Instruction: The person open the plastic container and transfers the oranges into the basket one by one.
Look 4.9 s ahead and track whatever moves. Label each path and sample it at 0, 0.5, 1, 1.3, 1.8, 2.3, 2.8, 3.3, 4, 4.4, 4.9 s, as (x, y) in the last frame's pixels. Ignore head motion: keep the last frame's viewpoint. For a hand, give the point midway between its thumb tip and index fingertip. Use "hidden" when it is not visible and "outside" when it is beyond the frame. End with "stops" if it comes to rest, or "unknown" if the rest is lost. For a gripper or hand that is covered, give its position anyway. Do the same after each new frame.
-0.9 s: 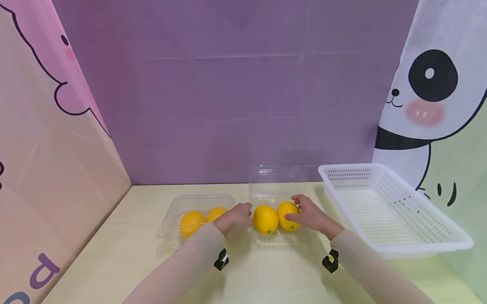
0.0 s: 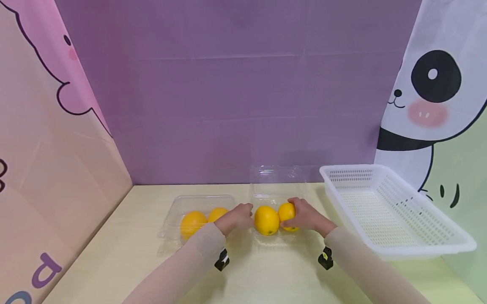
orange: (289, 217) (289, 217) (290, 217) (290, 216) (290, 213) (291, 207) (293, 201) (298, 192) (309, 183) (317, 181) (325, 179)
right hand: (277, 211) (277, 213) (277, 212) (279, 212) (279, 208) (280, 204) (282, 198) (288, 188) (298, 181) (305, 178) (311, 176)

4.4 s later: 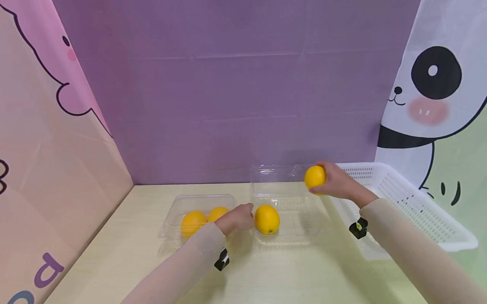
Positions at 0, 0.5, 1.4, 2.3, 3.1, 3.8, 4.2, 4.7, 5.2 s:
orange: (316, 179) (321, 177) (340, 177) (347, 182) (358, 198) stops
right hand: (305, 177) (311, 175) (327, 172) (335, 174) (338, 176) (338, 176) (334, 175) (324, 174) (312, 176)

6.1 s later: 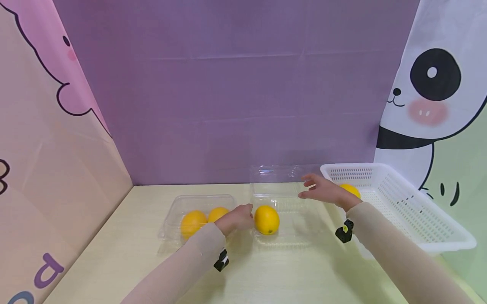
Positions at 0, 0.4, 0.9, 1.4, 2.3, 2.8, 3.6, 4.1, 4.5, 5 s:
right hand: (292, 186) (285, 189) (278, 194) (272, 200) (264, 209) (259, 213) stops

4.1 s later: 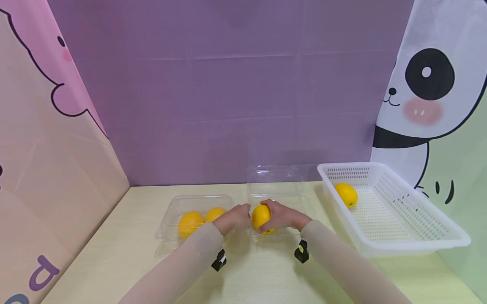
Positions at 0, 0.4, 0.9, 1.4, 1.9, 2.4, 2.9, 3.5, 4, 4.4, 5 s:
orange: (263, 220) (263, 219) (264, 218) (265, 215) (267, 209) (272, 206) (278, 201) (287, 192) (297, 184) (306, 179) (317, 177)
right hand: (252, 215) (252, 215) (254, 214) (256, 211) (258, 205) (263, 202) (269, 198) (276, 189) (286, 182) (295, 177) (305, 175)

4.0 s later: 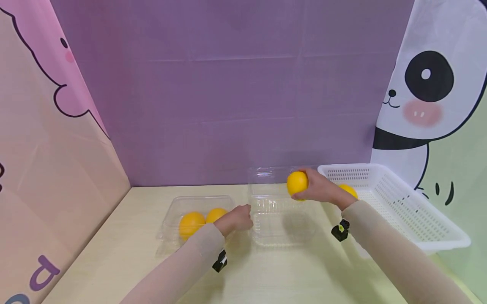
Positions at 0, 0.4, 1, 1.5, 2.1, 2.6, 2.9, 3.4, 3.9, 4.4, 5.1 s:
orange: (298, 185) (307, 180) (319, 177) (330, 176) (337, 177) (343, 179) (346, 180) (347, 182) (350, 183) (365, 212) (365, 212)
right hand: (287, 183) (296, 178) (306, 175) (315, 174) (324, 174) (330, 177) (332, 177) (334, 179) stops

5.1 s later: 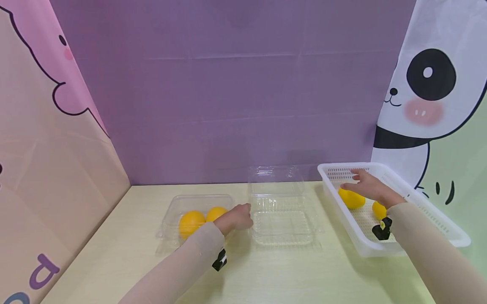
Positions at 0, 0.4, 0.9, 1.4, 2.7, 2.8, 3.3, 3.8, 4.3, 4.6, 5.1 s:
left hand: (244, 213) (244, 213) (244, 213) (244, 214) (245, 214) (245, 214) (246, 210) (246, 202) (241, 195) (238, 193) (234, 194)
right hand: (336, 178) (332, 177) (329, 175) (325, 174) (314, 172) (312, 173) (308, 172) (304, 176) (296, 179) (291, 180) (281, 184)

